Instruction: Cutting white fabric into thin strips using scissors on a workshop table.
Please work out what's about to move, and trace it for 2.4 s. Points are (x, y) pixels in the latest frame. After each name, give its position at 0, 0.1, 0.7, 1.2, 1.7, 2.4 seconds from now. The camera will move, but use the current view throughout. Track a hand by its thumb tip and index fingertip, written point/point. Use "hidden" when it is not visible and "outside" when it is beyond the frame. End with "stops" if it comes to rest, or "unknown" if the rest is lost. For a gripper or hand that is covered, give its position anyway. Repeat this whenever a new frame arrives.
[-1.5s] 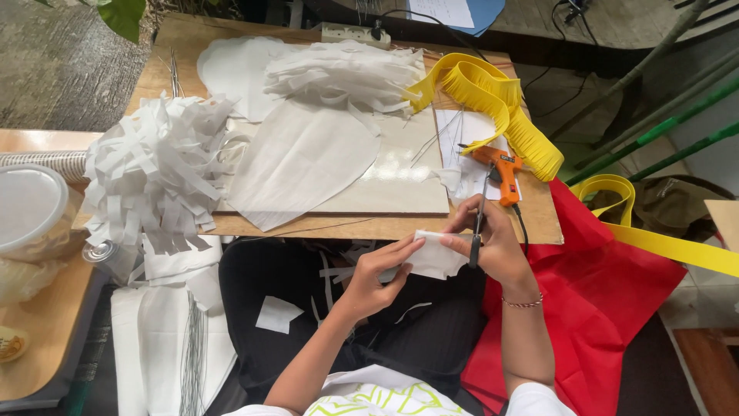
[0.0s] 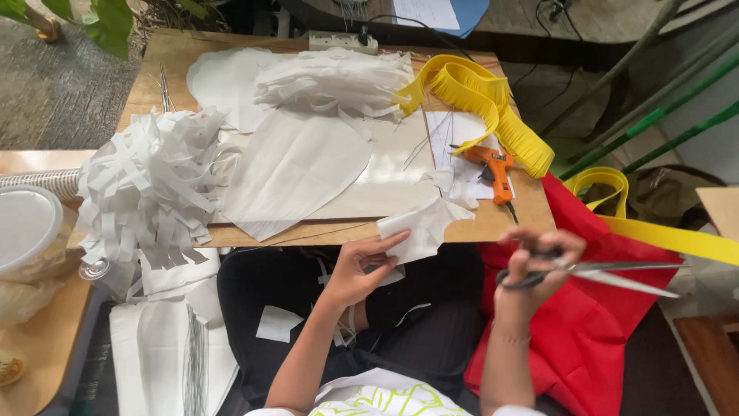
black-handled scissors: (575, 270) (509, 264) (481, 263) (487, 264) (428, 288) (423, 282)
left hand: (395, 260)/(406, 231) (399, 259)/(408, 231) (414, 261)/(411, 227) (412, 261)/(411, 233) (410, 258)/(414, 233) (401, 260)/(408, 237)
right hand: (520, 254)/(550, 243) (469, 272)/(483, 256) (437, 247)/(458, 264) (449, 253)/(464, 263) (421, 310)/(418, 295) (418, 305)/(417, 298)

